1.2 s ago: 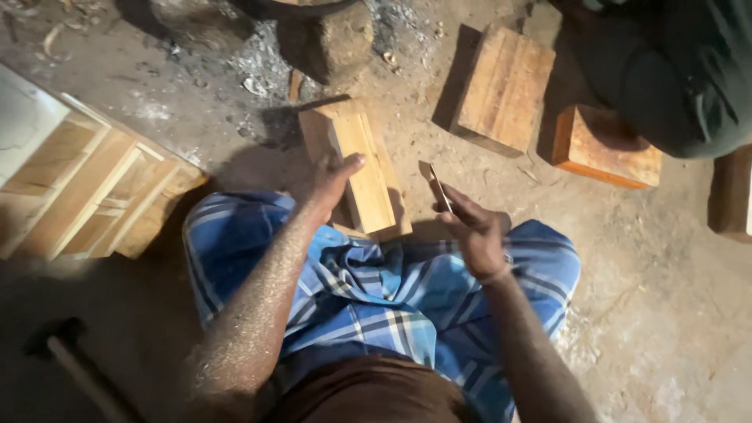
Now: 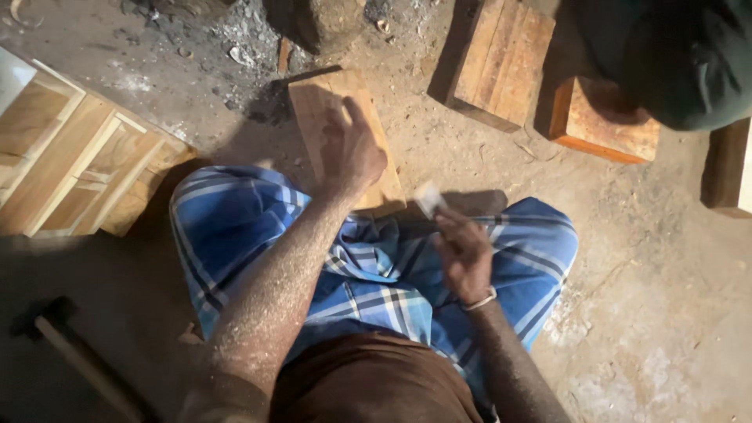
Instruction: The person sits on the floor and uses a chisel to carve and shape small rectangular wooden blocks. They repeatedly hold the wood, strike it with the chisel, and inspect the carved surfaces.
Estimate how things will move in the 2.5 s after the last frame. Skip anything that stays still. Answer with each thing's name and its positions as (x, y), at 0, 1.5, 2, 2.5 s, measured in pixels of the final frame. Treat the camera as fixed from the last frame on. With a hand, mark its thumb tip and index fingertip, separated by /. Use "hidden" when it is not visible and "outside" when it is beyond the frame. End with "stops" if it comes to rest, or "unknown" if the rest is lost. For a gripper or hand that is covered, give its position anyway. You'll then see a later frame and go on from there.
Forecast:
small light wooden box: (347, 143) (396, 146) (382, 148) (384, 158)
flat metal blade: (431, 203) (458, 198) (419, 113) (435, 185)
left hand: (377, 152)/(350, 103) (397, 169)/(348, 92) (383, 187)/(345, 104) (382, 204)/(345, 117)
right hand: (438, 237)/(438, 214) (458, 239)/(464, 205) (427, 147)/(416, 123) (460, 216)/(450, 197)

